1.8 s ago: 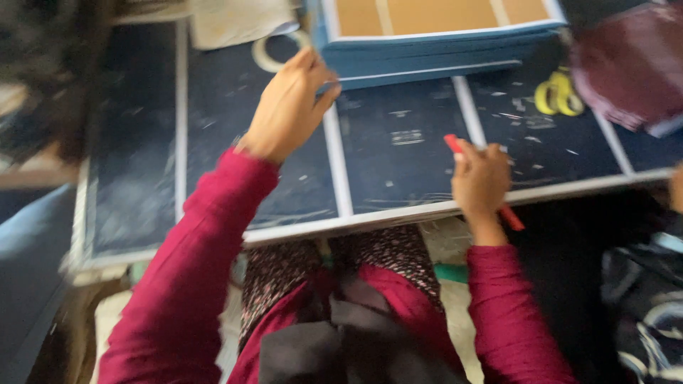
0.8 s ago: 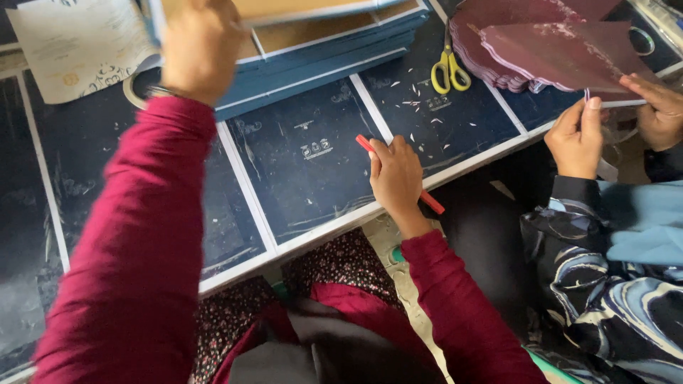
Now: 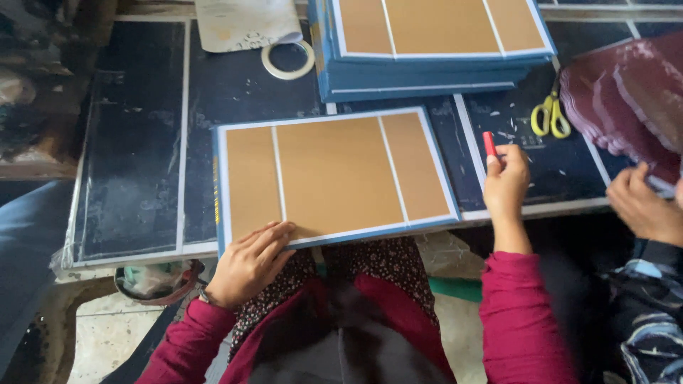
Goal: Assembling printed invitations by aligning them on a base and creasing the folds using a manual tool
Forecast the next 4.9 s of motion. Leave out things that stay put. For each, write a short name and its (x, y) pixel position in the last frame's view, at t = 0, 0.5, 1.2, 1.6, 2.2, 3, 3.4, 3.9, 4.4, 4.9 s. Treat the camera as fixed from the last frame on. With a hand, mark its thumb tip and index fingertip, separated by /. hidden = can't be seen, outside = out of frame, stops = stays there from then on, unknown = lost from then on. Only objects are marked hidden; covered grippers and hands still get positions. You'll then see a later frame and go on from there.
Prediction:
red creasing tool: (493, 162) (436, 140) (456, 180) (477, 242) (452, 239) (348, 202) (329, 138) (336, 166) (407, 214) (408, 203)
white printed invitation sheet: (248, 21) (248, 21) (248, 21) (248, 21) (248, 21) (248, 21) (248, 21) (248, 21) outside outside
left hand: (293, 250)/(291, 239) (389, 225)/(378, 172) (388, 229)/(379, 171) (389, 229)/(378, 173) (297, 259)/(279, 187) (299, 251)/(283, 183) (299, 254)/(280, 184) (270, 61)/(275, 56) (261, 27)/(280, 25) outside
right hand: (492, 157)/(497, 150) (397, 116)/(406, 121) (404, 165)/(417, 173) (421, 229)/(433, 234) (398, 217)/(412, 223) (293, 194)/(309, 198) (283, 122)/(286, 117) (315, 158)/(329, 161) (395, 184)/(383, 191) (388, 182)/(383, 178)

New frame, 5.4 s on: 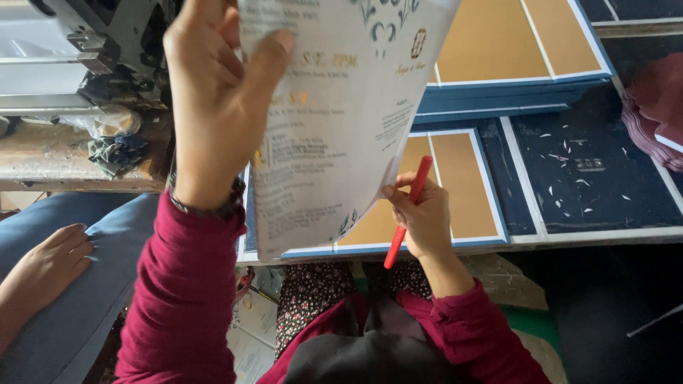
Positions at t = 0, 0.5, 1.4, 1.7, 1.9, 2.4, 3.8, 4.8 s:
red creasing tool: (408, 212) (422, 178) (557, 252) (552, 251) (553, 248) (537, 239) (529, 248) (532, 249)
white printed invitation sheet: (336, 112) (453, 263) (398, 171) (398, 172) (400, 173) (374, 183) (384, 190) (380, 196)
left hand: (288, 30)/(278, 9) (390, 210)/(387, 177) (277, 233)/(272, 231) (280, 232)/(274, 233) (280, 232)/(275, 233) (270, 241)/(266, 240) (421, 221)/(411, 167) (485, 189)/(468, 138)
right hand: (386, 189)/(394, 187) (399, 191)/(403, 190) (540, 220)/(547, 219) (531, 221)/(539, 221) (530, 225)/(541, 222) (505, 229)/(516, 221) (499, 237)/(500, 222) (505, 241)/(508, 233)

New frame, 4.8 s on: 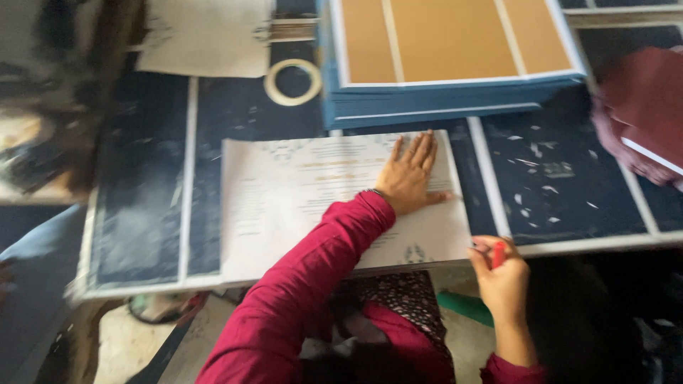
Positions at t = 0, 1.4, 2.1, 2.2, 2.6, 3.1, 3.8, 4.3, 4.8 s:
red creasing tool: (498, 259) (488, 316) (406, 176) (409, 193) (425, 268) (435, 323) (408, 189) (377, 259) (362, 267)
left hand: (453, 196)/(437, 140) (394, 242)/(380, 194) (406, 258)/(391, 198) (404, 257)/(389, 197) (405, 260)/(390, 200) (406, 260)/(388, 200) (399, 266)/(385, 205) (243, 246)/(227, 223) (255, 220)/(248, 222)
right hand: (473, 250)/(476, 242) (478, 267)/(482, 250) (394, 139)/(392, 127) (395, 152)/(393, 149) (407, 222)/(407, 207) (418, 274)/(415, 252) (396, 156)/(393, 144) (370, 221)/(363, 205) (349, 231)/(348, 209)

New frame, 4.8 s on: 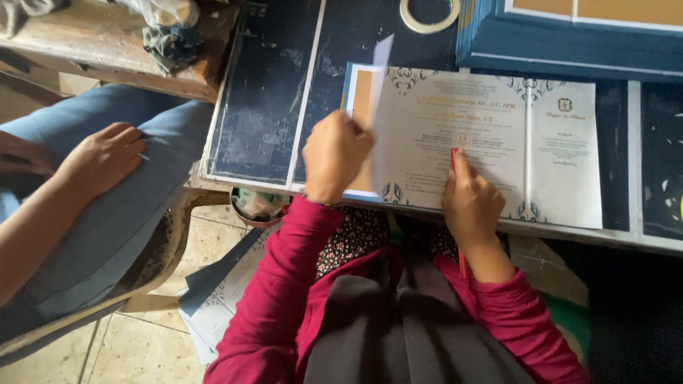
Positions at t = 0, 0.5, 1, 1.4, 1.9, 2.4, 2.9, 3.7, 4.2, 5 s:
red creasing tool: (459, 213) (392, 260) (410, 124) (403, 210) (392, 260) (436, 154) (449, 254) (647, 246) (617, 186) (592, 232)
white printed invitation sheet: (470, 144) (458, 140) (449, 139) (453, 137) (455, 139) (455, 146) (442, 154) (454, 155) (452, 151) (450, 150)
left hand: (369, 139)/(360, 141) (334, 148)/(326, 151) (336, 151)/(327, 153) (337, 150)/(329, 152) (333, 150)/(330, 151) (333, 151)/(327, 151) (318, 161)/(320, 156) (348, 154)/(333, 109) (348, 152)/(329, 105) (347, 148)/(333, 113)
right hand: (454, 174)/(458, 152) (387, 218)/(392, 197) (402, 82)/(402, 77) (393, 167)/(399, 151) (386, 217)/(390, 194) (420, 116)/(415, 105) (443, 213)/(437, 187) (605, 218)/(593, 202) (574, 158)/(586, 160) (547, 225)/(532, 207)

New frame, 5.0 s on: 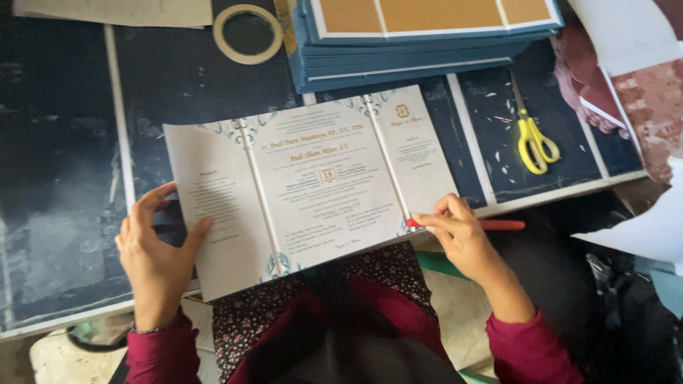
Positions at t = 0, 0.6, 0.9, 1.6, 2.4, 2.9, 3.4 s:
red creasing tool: (465, 224) (435, 218) (398, 128) (350, 120) (308, 150) (288, 122) (266, 193)
white printed invitation sheet: (322, 187) (323, 186) (325, 185) (317, 187) (307, 190) (303, 188) (300, 190)
left hand: (206, 222)/(172, 188) (202, 220)/(178, 205) (200, 218)/(179, 211) (193, 220)/(176, 216) (190, 221)/(174, 221) (189, 224)/(165, 215) (187, 224)/(167, 209)
right hand: (430, 226)/(413, 217) (392, 216)/(399, 216) (355, 121)/(358, 113) (307, 114)/(302, 111) (272, 142)/(261, 118) (242, 123)/(235, 120) (230, 191)/(244, 207)

